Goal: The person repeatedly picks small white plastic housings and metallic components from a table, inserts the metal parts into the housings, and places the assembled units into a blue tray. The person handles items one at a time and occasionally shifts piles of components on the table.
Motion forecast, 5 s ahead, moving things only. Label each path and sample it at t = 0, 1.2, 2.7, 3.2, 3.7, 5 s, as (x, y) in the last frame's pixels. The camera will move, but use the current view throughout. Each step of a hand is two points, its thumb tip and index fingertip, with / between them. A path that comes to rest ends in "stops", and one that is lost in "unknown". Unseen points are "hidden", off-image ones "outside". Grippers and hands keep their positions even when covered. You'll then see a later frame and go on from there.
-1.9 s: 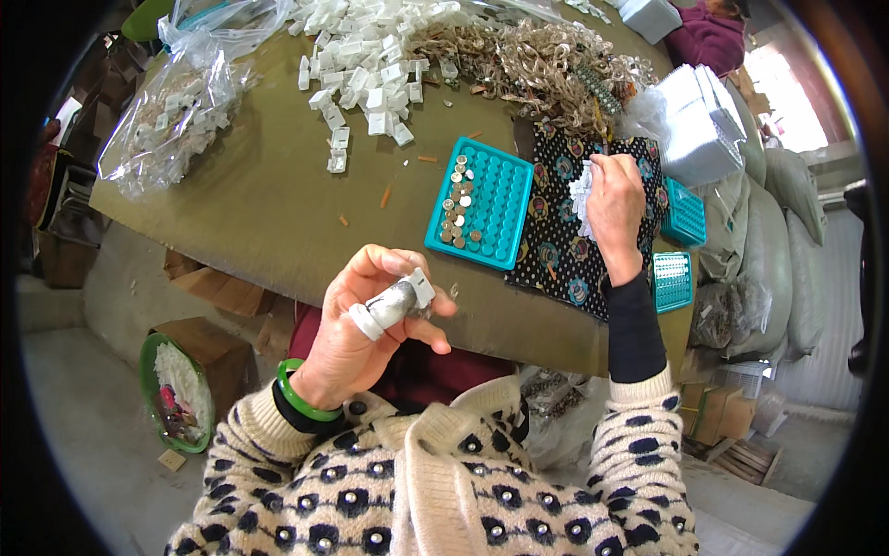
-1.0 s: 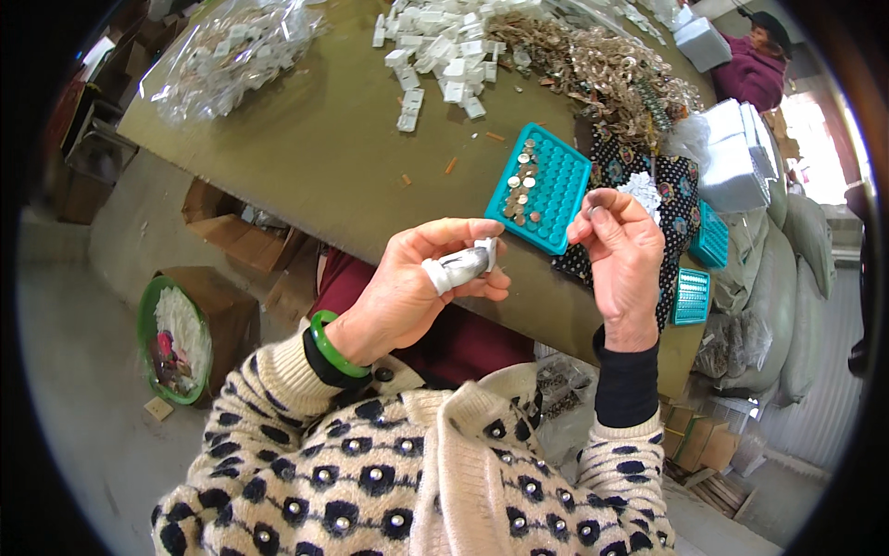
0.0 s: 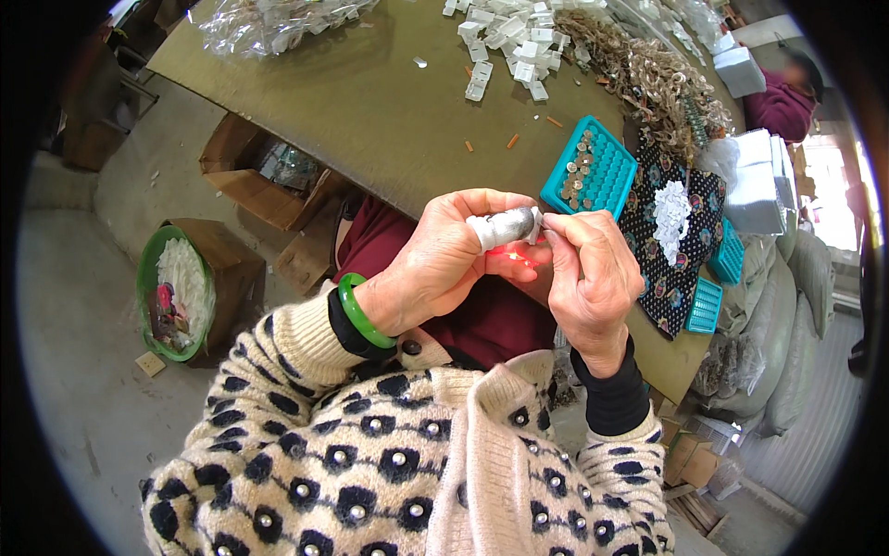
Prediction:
white hinged plastic housing: hidden hidden (470, 125) (488, 144) stops
left hand: (520, 213)/(533, 204) (524, 218)/(540, 215) (472, 140)/(485, 130) (487, 156)/(498, 142) (497, 163)/(499, 151) (492, 160)/(500, 150)
right hand: (552, 233)/(554, 217) (555, 236)/(565, 232) (482, 142)/(492, 154) (656, 69)/(661, 70) (694, 60)/(687, 63) (608, 71)/(613, 48)

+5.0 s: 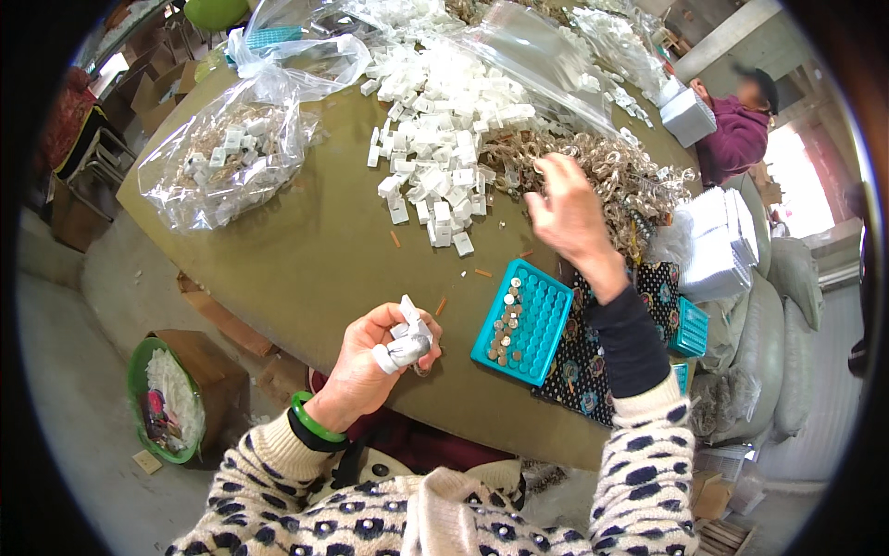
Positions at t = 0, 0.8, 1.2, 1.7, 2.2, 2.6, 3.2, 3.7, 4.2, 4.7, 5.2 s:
tangled bunch of coiled wires: (583, 178) (554, 200) (557, 198) (558, 201) (556, 202) (551, 200) (547, 206) (544, 210) (550, 205) stops
orange ridged strip: hidden hidden hidden hidden (604, 162) (585, 165) (619, 117) stops
right hand: (540, 188)/(544, 160) (572, 173)/(565, 153) (579, 199)/(570, 181) (611, 140)/(623, 140) (559, 203)/(569, 188) (592, 181)/(609, 141) (633, 143)/(637, 130) (550, 162)/(540, 152) (593, 178)/(579, 172) (597, 220)/(589, 211) (598, 228)/(593, 217)

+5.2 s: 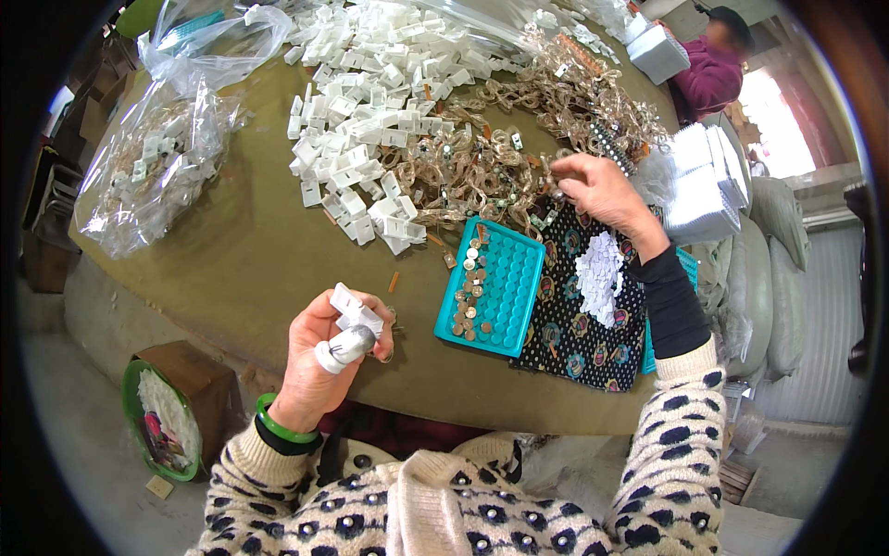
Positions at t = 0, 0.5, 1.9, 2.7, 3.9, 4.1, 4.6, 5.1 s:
tangled bunch of coiled wires: (517, 150) (518, 151) (506, 155) (507, 152) (504, 139) (502, 140) (510, 149) (517, 131)
right hand: (568, 173)/(561, 160) (564, 182)/(561, 168) (500, 96)/(497, 95) (553, 67)/(544, 53) (537, 129)/(530, 131) (514, 112)/(504, 108) (528, 89)/(512, 81) (421, 90)/(434, 85)

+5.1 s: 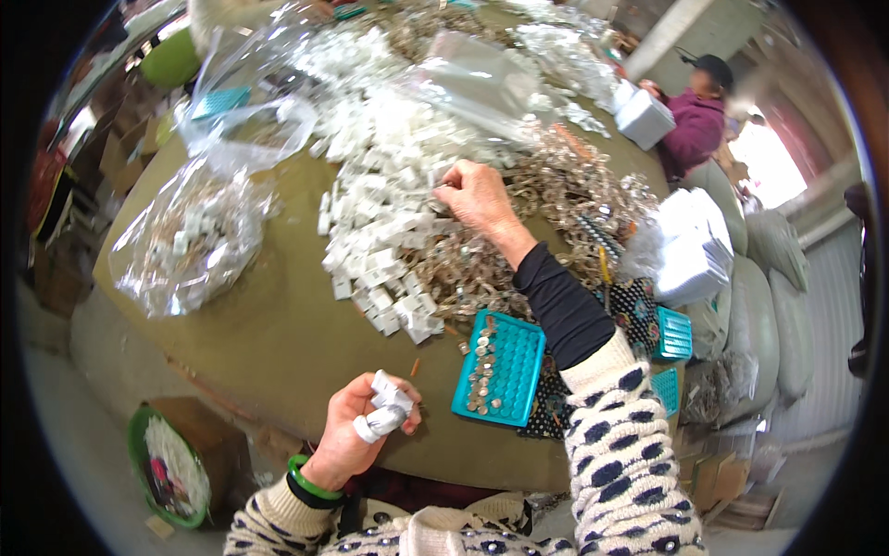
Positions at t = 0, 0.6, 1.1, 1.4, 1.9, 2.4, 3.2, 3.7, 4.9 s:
white plastic housing with wire: hidden hidden hidden hidden hidden hidden (472, 483) (445, 487) (420, 445)
white hinged plastic housing: (389, 391) (381, 386) (407, 409) (426, 429) (482, 452) (502, 446) (465, 456) (441, 453) (447, 429)
coiled wire with small circuit board: (439, 199) (505, 245) (436, 403) (464, 414) (511, 431) (553, 444) (502, 452) (493, 453) (494, 472)
left hand: (397, 410)/(401, 387) (390, 403)/(392, 382) (426, 424)/(424, 404) (447, 440)/(446, 434) (506, 457)/(496, 454) (534, 460)/(534, 443) (478, 469)/(489, 459) (444, 461)/(465, 456) (443, 458)/(452, 418)
right hand: (434, 189)/(445, 183) (519, 182)/(512, 189) (440, 405)/(450, 396) (453, 455)/(451, 424) (520, 460)/(529, 454) (544, 452)/(544, 437) (503, 452)/(506, 447) (492, 442)/(492, 446) (485, 449)/(487, 442)

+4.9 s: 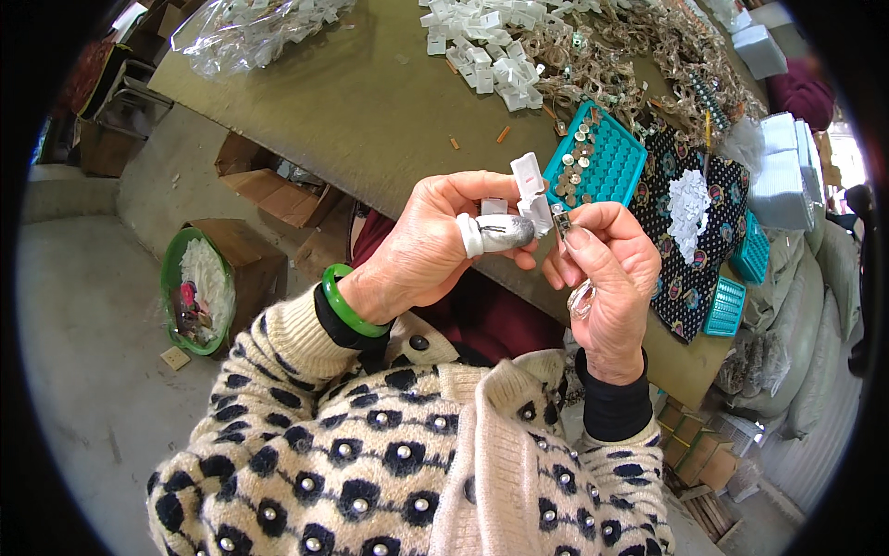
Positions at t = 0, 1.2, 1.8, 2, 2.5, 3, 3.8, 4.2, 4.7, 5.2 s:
white plastic housing with wire: (493, 208) (498, 237) (466, 199) (464, 200) hidden hidden (479, 221) (485, 204) (480, 192) (472, 179)
white hinged plastic housing: (532, 195) (531, 195) (511, 181) (507, 182) (506, 191) (500, 182) (521, 213) (517, 203) (504, 194) (518, 165)
coiled wire with small circuit board: (575, 271) (568, 240) (554, 243) (556, 236) (549, 243) (539, 236) (485, 275) (510, 251) (503, 237) (493, 233)
left hand: (520, 226)/(538, 189) (515, 193)/(537, 187) (512, 209)/(504, 159) (508, 206)/(503, 157) (494, 207)/(508, 175) (492, 199)/(510, 161) (512, 228)/(523, 212) (523, 214)/(518, 201) (513, 202)/(504, 188) (504, 184)/(513, 157)
right hand: (574, 232)/(577, 226) (554, 232)/(567, 224) (537, 238)/(553, 223) (534, 238)/(544, 226) (529, 227)/(541, 235) (531, 234)/(527, 222) (583, 198)/(592, 189) (619, 155)/(621, 151) (604, 126)/(603, 120) (605, 137)/(604, 132)

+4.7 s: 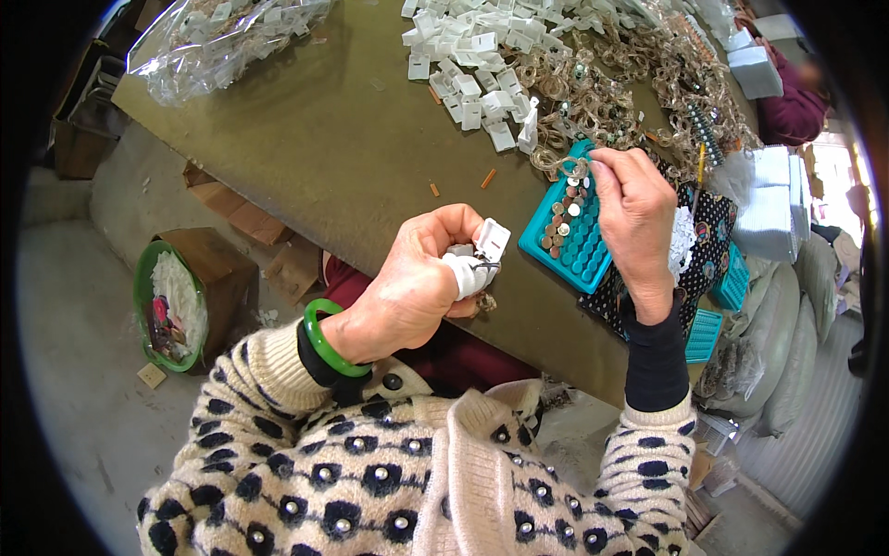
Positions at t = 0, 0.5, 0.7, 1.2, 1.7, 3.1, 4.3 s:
white plastic housing with wire: (461, 250) (454, 236) (448, 237) (455, 256) (460, 252) (445, 236) hidden
white hinged plastic housing: (488, 253) (504, 223) (508, 223) (520, 242) (525, 240) (489, 231) (521, 231)
coiled wire with small circuit board: (485, 300) (474, 296) (464, 297) (472, 319) (479, 312) (480, 287) (491, 314)
silver button cell: (589, 167) (588, 182) (548, 235) (532, 263) (522, 254) hidden (516, 246)
silver button cell: hidden hidden hidden hidden hidden (569, 153) (544, 238)
left hand: (497, 263)/(488, 246) (489, 247)/(499, 209) (494, 254)/(500, 215) (506, 271)/(512, 237) (509, 269)/(513, 234) (486, 239)/(481, 226) (490, 249)/(510, 221)
right hand: (597, 167)/(597, 160) (598, 181)/(597, 176) (560, 240)/(562, 230) (541, 270)/(537, 244) (532, 263)/(535, 251) (570, 140)/(585, 150) (554, 248)/(563, 245)

